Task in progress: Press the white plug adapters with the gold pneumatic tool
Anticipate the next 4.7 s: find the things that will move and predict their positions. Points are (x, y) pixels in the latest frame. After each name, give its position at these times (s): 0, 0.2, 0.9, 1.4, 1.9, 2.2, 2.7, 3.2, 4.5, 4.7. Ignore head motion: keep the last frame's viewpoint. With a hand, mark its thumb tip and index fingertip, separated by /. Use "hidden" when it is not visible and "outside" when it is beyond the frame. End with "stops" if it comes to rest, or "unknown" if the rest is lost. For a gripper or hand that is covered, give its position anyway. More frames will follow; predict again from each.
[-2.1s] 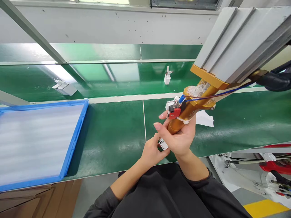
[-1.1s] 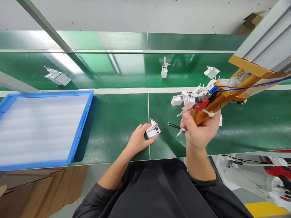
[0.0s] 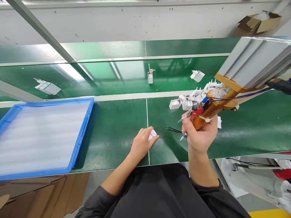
gold pneumatic tool: (221, 99) (222, 99) (214, 107) (219, 113) (225, 109) (220, 106) (198, 100) (199, 101) (208, 96) (217, 97)
white plug adapter: (153, 134) (154, 135) (94, 106) (98, 109) stops
white plug adapter: (151, 76) (151, 76) (151, 76) (133, 67) (155, 131) (158, 130) (160, 141) (161, 141) (166, 138) (156, 143)
left hand: (156, 135)/(154, 130) (157, 137)/(154, 130) (105, 102)/(86, 93) (137, 78)/(127, 67) (153, 137)/(156, 121) (156, 136)/(161, 125) (162, 144)/(161, 137) (163, 145)/(163, 138) (170, 144)/(167, 139) (159, 143)/(156, 142)
right hand: (183, 119)/(196, 114) (183, 119)/(196, 115) (187, 122)/(195, 117) (196, 122)/(201, 117) (195, 124)/(204, 117) (190, 125)/(198, 116) (160, 124)/(178, 113) (165, 123)/(178, 115) (174, 127)/(180, 113) (175, 121)/(187, 112)

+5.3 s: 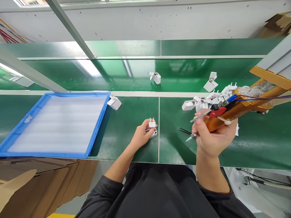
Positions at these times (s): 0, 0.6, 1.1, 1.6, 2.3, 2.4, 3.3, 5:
gold pneumatic tool: (250, 99) (250, 100) (247, 103) (237, 107) (238, 115) (239, 115) (225, 100) (236, 98)
white plug adapter: (152, 128) (152, 132) (140, 125) (119, 103) stops
white plug adapter: (156, 78) (156, 78) (156, 78) (156, 78) (143, 71) (154, 81) (172, 139) (178, 140)
left hand: (153, 128)/(155, 123) (156, 132)/(154, 127) (138, 116)/(143, 119) (124, 103)/(117, 98) (139, 83)/(132, 73) (147, 94)/(142, 82) (173, 144)/(173, 135) (184, 144)/(180, 135)
right hand: (194, 119)/(213, 114) (197, 120)/(215, 115) (200, 121)/(217, 116) (199, 121)/(211, 119) (206, 127)/(215, 119) (207, 126)/(218, 117) (178, 124)/(198, 114) (187, 127)/(199, 113)

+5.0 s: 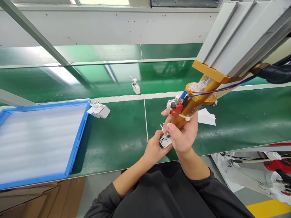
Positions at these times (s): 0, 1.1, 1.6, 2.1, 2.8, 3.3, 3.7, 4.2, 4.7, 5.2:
gold pneumatic tool: (200, 95) (211, 96) (209, 99) (204, 99) (208, 99) (211, 105) (213, 101) (217, 95) (215, 92) (200, 92)
white plug adapter: (95, 111) (95, 111) (95, 111) (93, 111) (90, 110) (99, 76) (91, 84) stops
white plug adapter: (104, 111) (104, 111) (104, 111) (102, 110) (97, 105) (104, 76) (97, 83) stops
white plug adapter: (165, 140) (143, 128) (146, 134) (101, 115) (95, 102) (105, 74) (102, 85) stops
white plug adapter: (135, 87) (135, 87) (135, 87) (135, 87) (135, 87) (135, 87) (56, 65) (112, 91) (150, 133) (157, 140)
left hand: (172, 142)/(167, 134) (144, 132)/(145, 123) (148, 135)/(146, 131) (115, 115)/(108, 111) (96, 105)/(102, 99) (121, 86)/(106, 76) (94, 88)/(83, 84) (120, 106)/(114, 92) (151, 138)/(150, 131) (160, 143)/(158, 135)
right hand: (167, 125)/(175, 111) (173, 119)/(187, 110) (175, 117)/(186, 109) (176, 116)/(186, 110) (181, 115)/(191, 113) (187, 116)/(193, 111) unknown

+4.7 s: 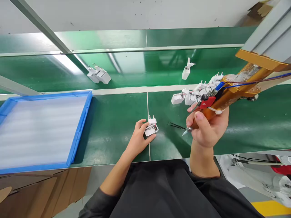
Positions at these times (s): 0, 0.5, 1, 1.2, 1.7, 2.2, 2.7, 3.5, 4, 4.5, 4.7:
gold pneumatic tool: (239, 86) (220, 85) (226, 85) (223, 85) (222, 82) (224, 82) (234, 83) (231, 88) (228, 90) (226, 93) (224, 94)
white plug adapter: (151, 128) (158, 136) (161, 137) (161, 137) (166, 139) (166, 134) (147, 131) (137, 129) (140, 131) (122, 117) (89, 101)
left hand: (153, 134)/(151, 126) (161, 141)/(160, 132) (164, 141)/(164, 133) (164, 142)/(164, 132) (172, 142)/(168, 133) (171, 138)/(166, 131) (151, 136)/(147, 132) (141, 131)/(143, 118) (144, 130)/(141, 126) (125, 117)/(118, 112) (100, 100)/(91, 98)
right hand: (195, 113)/(207, 104) (157, 119)/(182, 106) (169, 118)/(185, 107) (166, 118)/(186, 106) (157, 117)/(179, 106) (168, 120)/(181, 104) (177, 111)/(195, 102) (181, 113)/(197, 106) (185, 114)/(200, 106) (188, 115)/(199, 110) (191, 113)/(199, 109)

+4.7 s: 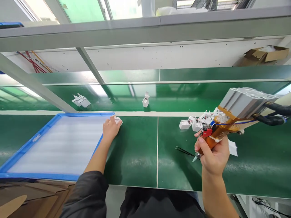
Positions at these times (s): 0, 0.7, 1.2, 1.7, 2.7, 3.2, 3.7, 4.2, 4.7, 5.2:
gold pneumatic tool: (224, 124) (225, 128) (227, 127) (221, 123) (211, 124) (212, 123) (216, 122) (229, 123) (229, 124) (227, 125)
white plug adapter: (145, 102) (148, 102) (166, 152) (170, 154) (175, 161) (175, 159) (174, 156) (168, 152) (170, 147) (170, 153)
left hand: (122, 120)/(115, 118) (146, 108)/(143, 97) (163, 160)/(168, 139) (170, 160)/(168, 152) (175, 166)/(178, 157) unknown
right hand: (199, 138)/(206, 135) (199, 140)/(208, 132) (199, 140)/(208, 136) (188, 142)/(200, 134) (175, 143)/(190, 135) (171, 142)/(187, 134) (185, 145)/(192, 133) (189, 138)/(203, 133) (193, 140)/(206, 135) (195, 141)/(208, 136)

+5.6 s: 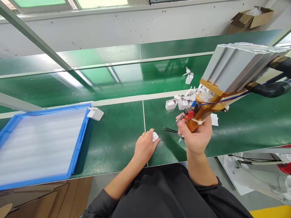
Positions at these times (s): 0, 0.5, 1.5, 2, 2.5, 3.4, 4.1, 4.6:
gold pneumatic tool: (208, 101) (210, 105) (215, 116) (217, 118) (225, 113) (191, 104) (189, 103) (193, 101)
white plug adapter: (96, 114) (90, 112) (94, 86) (84, 89) stops
white plug adapter: (155, 137) (99, 114) (101, 90) (91, 90) stops
white plug adapter: (189, 78) (189, 78) (189, 78) (189, 78) (156, 92) (157, 146) (160, 147) hidden
left hand: (158, 138)/(155, 132) (107, 111)/(99, 110) (106, 83)/(99, 82) (156, 84)/(152, 80) (159, 105)/(157, 99) (161, 148)/(160, 139) (162, 150)/(164, 141) unknown
right hand: (178, 122)/(190, 117) (180, 123)/(192, 118) (194, 126)/(199, 121) (196, 126)/(200, 120) (197, 127)/(206, 116) (156, 132)/(172, 119) (158, 128)/(171, 119) (153, 129)/(170, 117)

